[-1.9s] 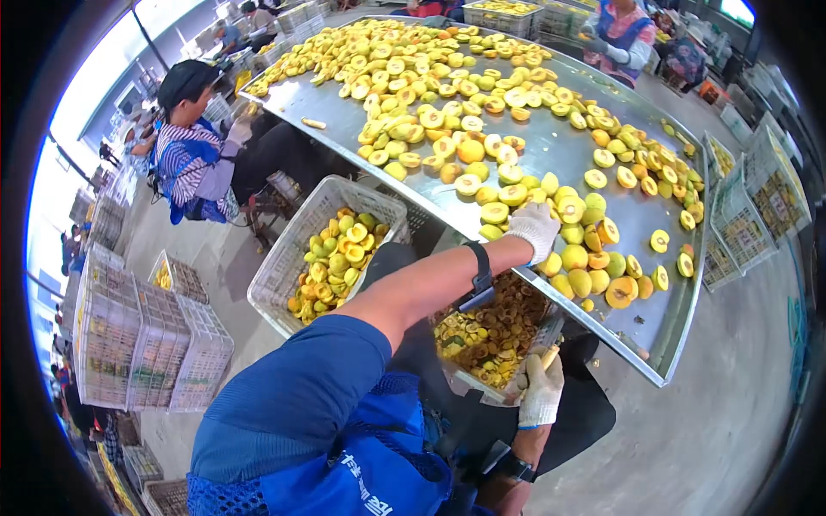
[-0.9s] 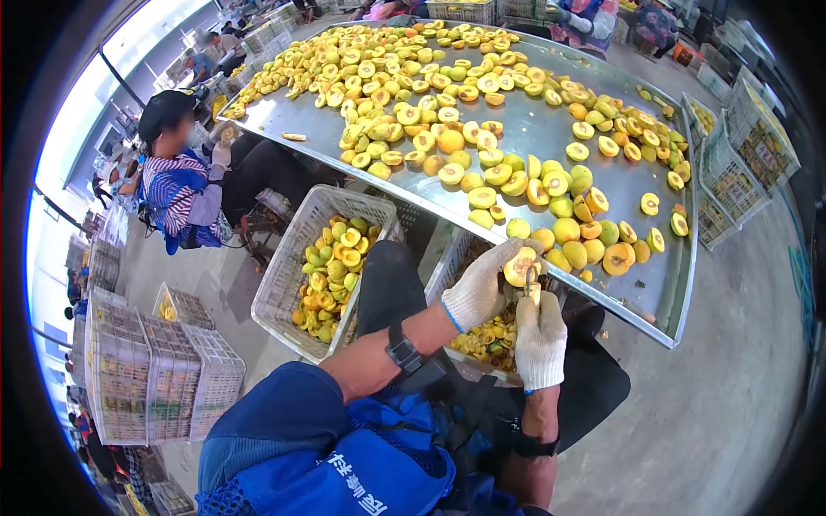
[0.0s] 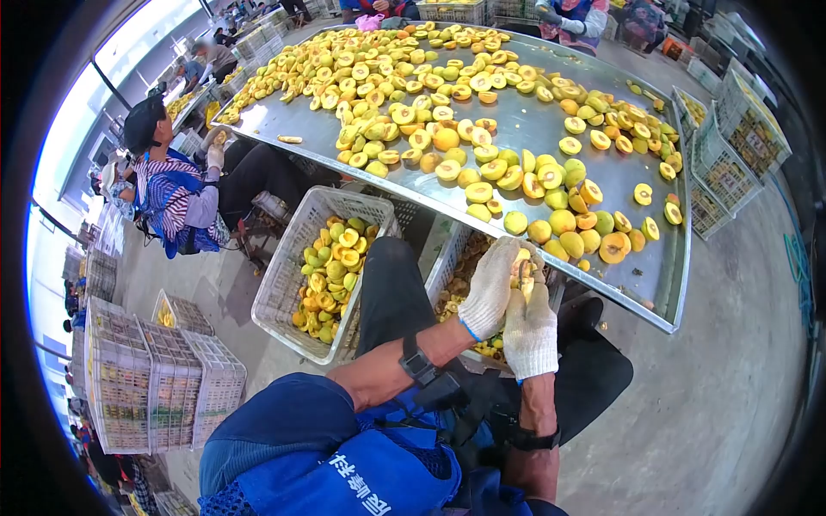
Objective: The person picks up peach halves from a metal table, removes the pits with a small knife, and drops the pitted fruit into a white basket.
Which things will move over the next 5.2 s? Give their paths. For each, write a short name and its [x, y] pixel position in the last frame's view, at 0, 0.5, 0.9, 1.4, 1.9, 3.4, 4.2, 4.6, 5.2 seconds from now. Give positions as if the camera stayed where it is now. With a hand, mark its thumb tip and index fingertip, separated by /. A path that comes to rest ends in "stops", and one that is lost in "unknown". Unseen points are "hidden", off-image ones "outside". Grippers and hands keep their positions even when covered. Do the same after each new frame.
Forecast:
small wooden-handled knife: [527, 284] [516, 289] [515, 292] [517, 298] [517, 298] [532, 296] [506, 292] [505, 299] [510, 303]
yellow-orange peach half: [520, 267] [513, 267] [516, 270] [519, 277] [523, 278] [510, 275] [503, 277] [500, 277] [491, 266]
left hand: [513, 244]/[527, 251] [501, 240]/[520, 255] [511, 246]/[527, 267] [515, 252]/[527, 267] [531, 256]/[535, 278] [506, 248]/[524, 257] [491, 243]/[518, 267] [488, 236]/[517, 270] [478, 224]/[507, 257]
right hand: [516, 291]/[526, 276] [505, 301]/[518, 273] [503, 304]/[506, 293] [499, 313]/[495, 312] [502, 309]/[503, 318] [529, 299]/[520, 309] [500, 300]/[498, 300] [501, 312]/[505, 308] [503, 311]/[516, 314]

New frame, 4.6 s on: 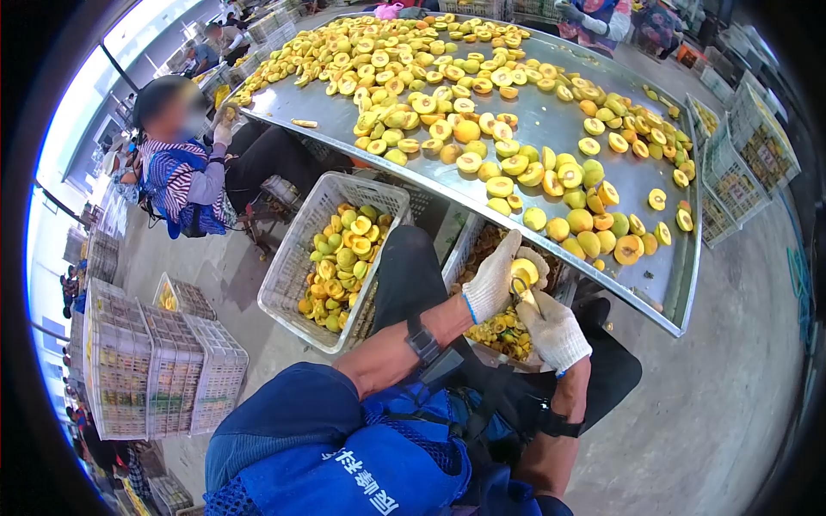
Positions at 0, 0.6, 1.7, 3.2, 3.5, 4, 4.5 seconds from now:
small wooden-handled knife: [527, 294] [531, 299] [539, 319] [549, 280] [541, 283] [528, 285] [527, 290]
yellow-green peach half: [499, 187] [499, 187] hidden [542, 265] [541, 264] [532, 263] [538, 272]
left hand: [513, 231]/[540, 266] [505, 218]/[531, 253] [514, 192]/[497, 185] [538, 240]/[555, 243] [539, 240]/[551, 248] [529, 239]/[541, 252] [545, 243]/[556, 275]
right hand: [522, 307]/[525, 303] [525, 306]/[536, 309] [535, 327]/[541, 326] [541, 291]/[547, 278] [532, 295]/[541, 277] [518, 296]/[522, 286] [523, 300]/[517, 314]

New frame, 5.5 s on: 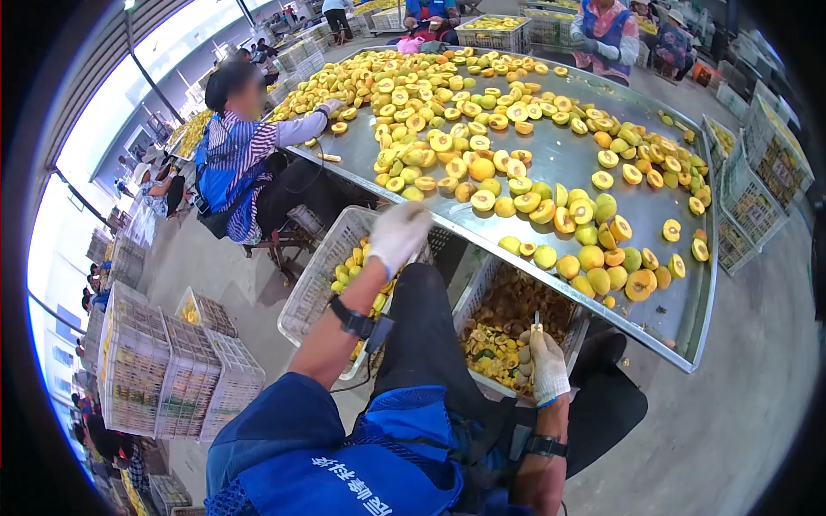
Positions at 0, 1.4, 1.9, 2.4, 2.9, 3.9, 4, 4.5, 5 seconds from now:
small wooden-handled knife: [537, 326] [546, 325] [539, 323] [530, 320] [521, 327] [528, 344] [548, 340] [527, 331] [543, 336]
pale yellow peach half: [510, 244] [531, 298] [530, 305] [524, 303] [517, 308] [520, 309] [514, 302] hidden hidden
left hand: [428, 214]/[422, 210] [540, 304]/[545, 278] [520, 279]/[546, 292] [506, 272]/[539, 291] [503, 272]/[533, 293] [519, 277]/[535, 298] [508, 269]/[529, 285] [394, 210]/[395, 205] [541, 265]/[560, 246]
right hand: [537, 332]/[525, 340] [537, 337]/[535, 338] [534, 335]/[536, 341] [524, 329]/[529, 318] [510, 336]/[513, 334] [538, 338]/[520, 351] [551, 346]/[536, 357] [526, 341]/[519, 346] [538, 348]/[540, 333]

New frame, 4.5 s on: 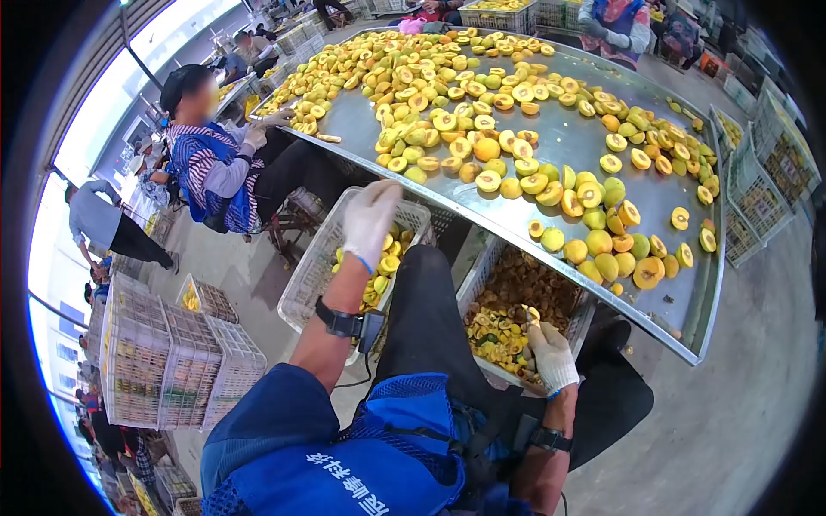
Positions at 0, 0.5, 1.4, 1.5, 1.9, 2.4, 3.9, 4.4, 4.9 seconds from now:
small wooden-handled knife: [533, 317] [549, 322] [554, 318] [564, 321] [580, 324] [561, 327] [539, 321] [527, 315] [520, 318]
green-skinned peach half: [552, 239] [557, 239] [548, 271] [546, 284] [558, 298] [552, 302] [518, 294] [512, 300] [514, 302]
left hand: [396, 190]/[397, 185] [548, 249]/[568, 230] [549, 284]/[557, 265] [550, 292]/[557, 273] [557, 298]/[565, 282] [546, 304]/[564, 279] [501, 266]/[531, 280] [498, 273]/[526, 285] [503, 280]/[521, 290]
right hand: [533, 327]/[525, 332] [545, 335]/[546, 319] [555, 331]/[548, 334] [561, 328]/[550, 333] [582, 326]/[565, 331] [554, 337]/[547, 340] [525, 331]/[531, 327] [517, 324]/[523, 321] [513, 324]/[522, 315]

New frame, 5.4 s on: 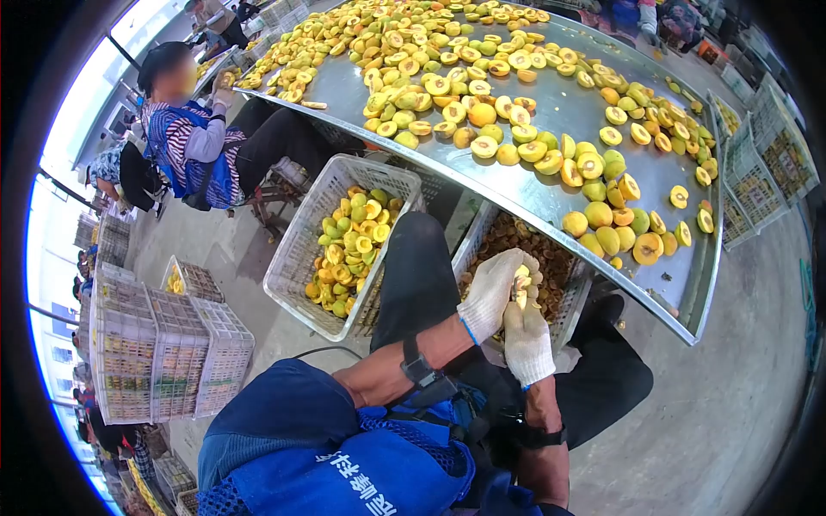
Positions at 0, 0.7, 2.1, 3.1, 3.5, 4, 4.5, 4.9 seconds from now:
small wooden-handled knife: [521, 295] [526, 293] [532, 292] [553, 291] [554, 287] [570, 297] [587, 294] [572, 289]
green-skinned peach half: [521, 275] [533, 273] [543, 273] [371, 190] hidden hidden hidden hidden
orange peach half: [574, 223] [574, 223] [574, 223] [574, 223] [574, 223] [570, 226] [564, 230] [558, 266]
left hand: [516, 251]/[531, 265] [532, 242]/[544, 270] [551, 236]/[557, 272] [362, 155]/[381, 173] [517, 183]/[511, 173] [588, 230]/[577, 219] [559, 211]/[580, 220] [556, 232]/[576, 251]
right hand: [512, 304]/[508, 299] [513, 301]/[509, 312] [521, 295]/[513, 310] [560, 293]/[545, 315] [555, 291]/[541, 309] [566, 299]/[554, 312] [584, 302]/[568, 313] [564, 301]/[561, 303]

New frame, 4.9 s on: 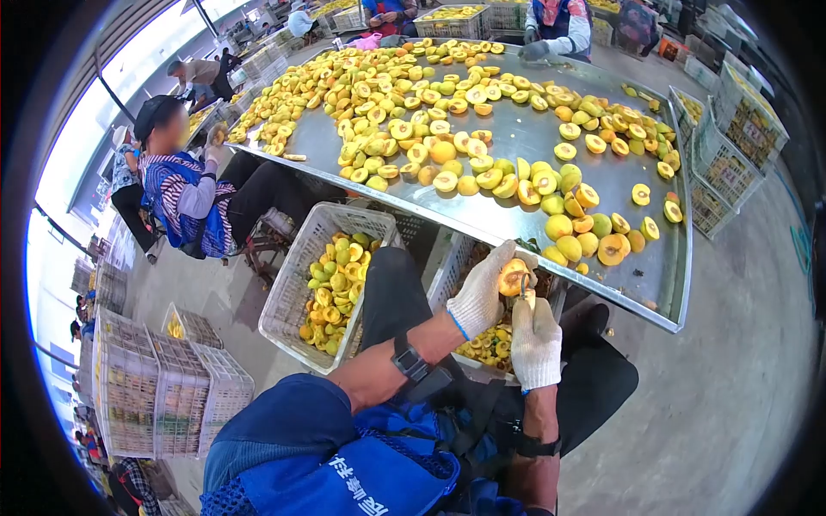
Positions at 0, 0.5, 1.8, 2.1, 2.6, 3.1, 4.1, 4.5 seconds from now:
small wooden-handled knife: [528, 294] [528, 293] [513, 293] [509, 297] [509, 301] [503, 315] [539, 297] [538, 297]
orange peach half: [514, 276] [518, 281] [508, 273] [508, 276] [513, 281] [510, 292] [445, 248] hidden
left hand: [505, 244]/[528, 259] [508, 250]/[531, 265] [506, 236]/[524, 261] [514, 238]/[523, 270] [526, 242]/[530, 281] [523, 251]/[533, 272] [442, 217]/[457, 234] [377, 189]/[374, 182]
right hand: [521, 306]/[520, 309] [521, 301]/[523, 299] [504, 302]/[504, 300] [496, 305]/[495, 310] [501, 306]/[490, 319] [506, 315]/[501, 337] [542, 302]/[527, 318] [539, 300]/[525, 315]

